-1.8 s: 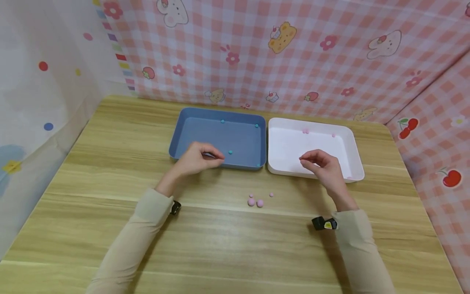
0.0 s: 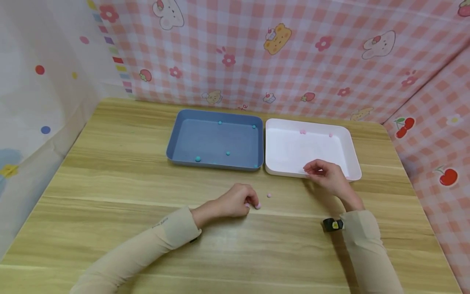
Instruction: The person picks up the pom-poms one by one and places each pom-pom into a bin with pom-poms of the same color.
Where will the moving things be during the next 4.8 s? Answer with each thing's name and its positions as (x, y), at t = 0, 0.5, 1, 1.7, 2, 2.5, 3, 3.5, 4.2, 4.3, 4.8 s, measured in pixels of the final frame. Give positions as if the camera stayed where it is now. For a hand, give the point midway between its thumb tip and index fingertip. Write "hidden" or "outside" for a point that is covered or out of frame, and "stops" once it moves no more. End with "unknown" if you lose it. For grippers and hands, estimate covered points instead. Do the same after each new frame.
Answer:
large pink pom-pom: (248, 204) (247, 203) (260, 180) (289, 157) (295, 149) (300, 159) (305, 170) stops
left hand: (250, 203) (248, 201) (261, 180) (288, 156) (295, 148) (298, 141) (294, 142) (279, 157) (269, 184) (269, 189) (262, 201)

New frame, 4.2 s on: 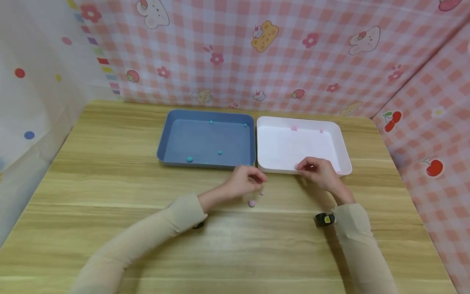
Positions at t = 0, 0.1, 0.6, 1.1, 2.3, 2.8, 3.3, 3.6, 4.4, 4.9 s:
large pink pom-pom: (252, 203) (252, 203) (252, 204) (253, 205) (273, 174) (283, 158) (290, 145) (291, 143) hidden hidden
left hand: (261, 183) (261, 187) (255, 199) (254, 202) (271, 173) (282, 156) (288, 144) (288, 142) (275, 146) (264, 162)

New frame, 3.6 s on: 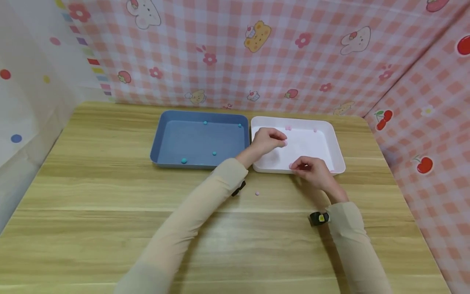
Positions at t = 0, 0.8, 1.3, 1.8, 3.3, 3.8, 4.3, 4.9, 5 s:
left hand: (282, 141) (269, 146) (259, 162) (245, 180) (237, 192) (237, 193) (237, 193) (245, 185) (248, 181)

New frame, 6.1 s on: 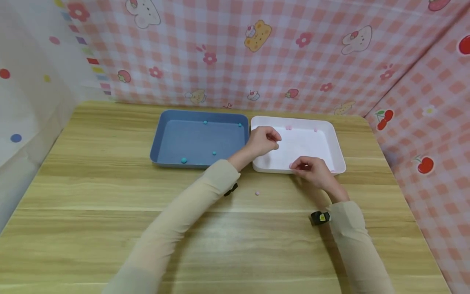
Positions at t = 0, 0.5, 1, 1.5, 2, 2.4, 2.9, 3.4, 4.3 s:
left hand: (276, 143) (273, 140) (269, 154) (264, 178) (259, 191) (257, 190) (256, 191) (262, 190) (280, 153)

